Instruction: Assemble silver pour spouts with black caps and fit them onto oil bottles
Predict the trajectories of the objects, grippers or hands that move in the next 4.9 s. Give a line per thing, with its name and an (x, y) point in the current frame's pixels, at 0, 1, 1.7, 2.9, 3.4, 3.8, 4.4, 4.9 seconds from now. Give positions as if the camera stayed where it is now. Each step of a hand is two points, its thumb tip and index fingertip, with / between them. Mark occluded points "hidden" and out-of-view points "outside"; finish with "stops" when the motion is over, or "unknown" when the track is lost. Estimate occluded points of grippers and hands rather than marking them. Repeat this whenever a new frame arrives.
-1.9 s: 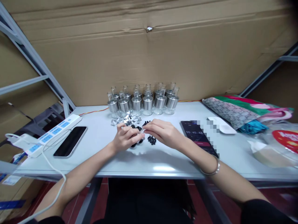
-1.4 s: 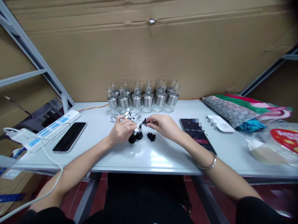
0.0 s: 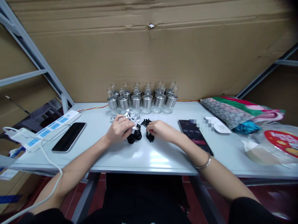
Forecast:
silver pour spout: (136, 128) (138, 128) (138, 129) (139, 129) (138, 129) (138, 129) (139, 129) (140, 124)
small black spout tip: (149, 133) (145, 121) (145, 122) (143, 121) (142, 122) (142, 122) (144, 122) (146, 121)
right hand: (153, 131)/(147, 135) (147, 122)/(147, 124) (146, 120)/(144, 121) (144, 123)/(145, 123) (144, 124)/(145, 123) (143, 125)/(145, 124) (145, 123)/(138, 122) (147, 120)/(141, 120)

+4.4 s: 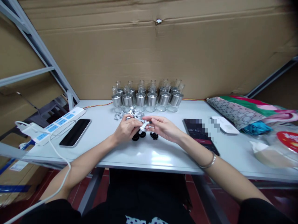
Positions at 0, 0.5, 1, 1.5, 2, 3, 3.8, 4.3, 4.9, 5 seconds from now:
silver pour spout: (144, 126) (146, 122) (149, 119) (149, 119) (151, 119) (149, 118) (148, 118) (147, 118) (147, 122) (146, 123)
small black spout tip: (150, 119) (151, 119) (155, 115) (155, 115) (157, 114) (155, 115) (155, 115) (154, 116) (153, 118) (152, 119)
black ribbed stopper: hidden hidden (140, 128) (139, 126) (146, 128) (142, 125) (141, 123) (135, 123) (141, 127) (141, 127)
left hand: (139, 126)/(142, 127) (136, 126)/(141, 122) (141, 132)/(142, 128) (141, 127)/(142, 124) (142, 129)/(146, 127) (142, 128)/(142, 125) (139, 124)/(141, 123) (139, 126)/(141, 112) (139, 131)/(147, 119) (139, 132)/(146, 121)
right hand: (151, 120)/(144, 119) (152, 118)/(147, 118) (156, 114)/(152, 115) (156, 114)/(152, 115) (158, 113)/(153, 114) (156, 114)/(151, 113) (156, 114)/(154, 114) (156, 115)/(155, 115) (154, 117)/(153, 118) (153, 118)/(152, 118)

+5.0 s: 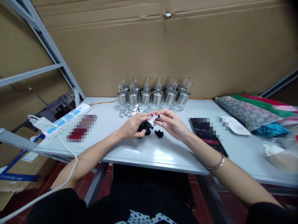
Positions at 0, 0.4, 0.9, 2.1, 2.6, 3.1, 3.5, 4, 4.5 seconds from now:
black ribbed stopper: (146, 124) (146, 124) (148, 125) (147, 118) (147, 118) (150, 122) stops
left hand: (144, 129)/(152, 118) (142, 128)/(149, 119) (144, 130)/(150, 120) (141, 119)/(143, 119) (141, 119)/(142, 119) (144, 123)/(147, 122) (142, 120)/(143, 122) (142, 121)/(144, 119) (146, 125)/(147, 119)
right hand: (159, 116)/(159, 116) (159, 116)/(157, 115) (155, 120)/(159, 119) (157, 119)/(162, 120) (157, 119)/(163, 122) (158, 119)/(157, 121) (154, 124)/(155, 124) stops

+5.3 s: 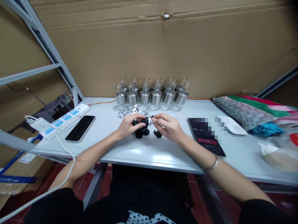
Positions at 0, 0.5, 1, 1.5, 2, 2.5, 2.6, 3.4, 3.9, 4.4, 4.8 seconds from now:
silver pour spout: (151, 121) (154, 106) (151, 112) (151, 116) hidden hidden hidden (150, 112) stops
black ribbed stopper: (145, 121) (149, 105) (146, 111) (149, 119) (148, 122) (149, 125) (149, 124) (150, 115) (149, 118) (155, 113) (154, 113)
left hand: (146, 124)/(146, 120) (151, 107)/(150, 104) (148, 114)/(149, 111) (148, 121)/(150, 119) (148, 122)/(152, 121) (150, 124)/(152, 123) (150, 123)/(153, 121) (147, 121)/(146, 116) (147, 124)/(145, 120) (147, 116)/(146, 114) (147, 113)/(142, 119)
right hand: (155, 122)/(152, 124) (157, 109)/(153, 110) (153, 114)/(153, 114) (148, 121)/(147, 115) (145, 124)/(146, 117) (148, 117)/(147, 119) (149, 117)/(147, 117) (152, 120)/(149, 110) (152, 122)/(146, 115) (159, 112)/(160, 109) (156, 116)/(157, 112)

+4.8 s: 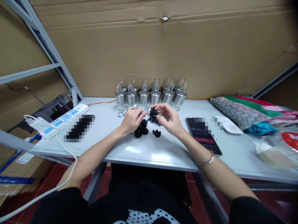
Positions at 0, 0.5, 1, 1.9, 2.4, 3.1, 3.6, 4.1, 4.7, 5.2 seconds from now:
black ribbed stopper: (153, 113) (152, 112) (154, 114) (150, 114) (148, 115) (148, 116) (146, 118) (147, 120) stops
left hand: (146, 113)/(141, 118) (148, 110)/(145, 118) (149, 112)/(146, 117) (148, 120)/(148, 109) (147, 121)/(149, 110) (147, 122)/(148, 110) (145, 124)/(148, 110) (144, 125)/(152, 112) (144, 125)/(154, 113) (144, 125)/(154, 115)
right hand: (155, 115)/(156, 111) (153, 115)/(151, 110) (152, 116)/(150, 113) (152, 118)/(151, 113) (152, 119)/(149, 112) (151, 120)/(147, 112) (150, 123)/(145, 114) (151, 123)/(144, 118) (151, 122)/(151, 126) (151, 122)/(155, 128)

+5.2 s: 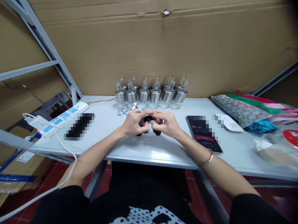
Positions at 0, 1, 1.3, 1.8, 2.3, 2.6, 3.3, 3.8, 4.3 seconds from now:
silver pour spout: hidden (148, 110) (144, 110) (145, 113) (141, 113) (147, 116) stops
black ribbed stopper: (148, 119) (142, 116) (142, 117) (143, 119) (144, 121) stops
slim black spout cap: hidden hidden hidden (159, 119) (159, 113) (153, 108) (149, 109) stops
left hand: (145, 123)/(155, 113) (145, 117)/(151, 112) (141, 117)/(146, 117) (144, 117)/(146, 115) (147, 113)/(149, 108) (151, 115)/(151, 110) (150, 115)/(146, 106) stops
right hand: (152, 120)/(156, 126) (155, 112)/(151, 113) (160, 117)/(157, 119) (160, 119)/(159, 120) (158, 115)/(157, 116) (155, 110)/(156, 112) (152, 112)/(154, 113) (152, 111)/(153, 112) (151, 112)/(151, 113)

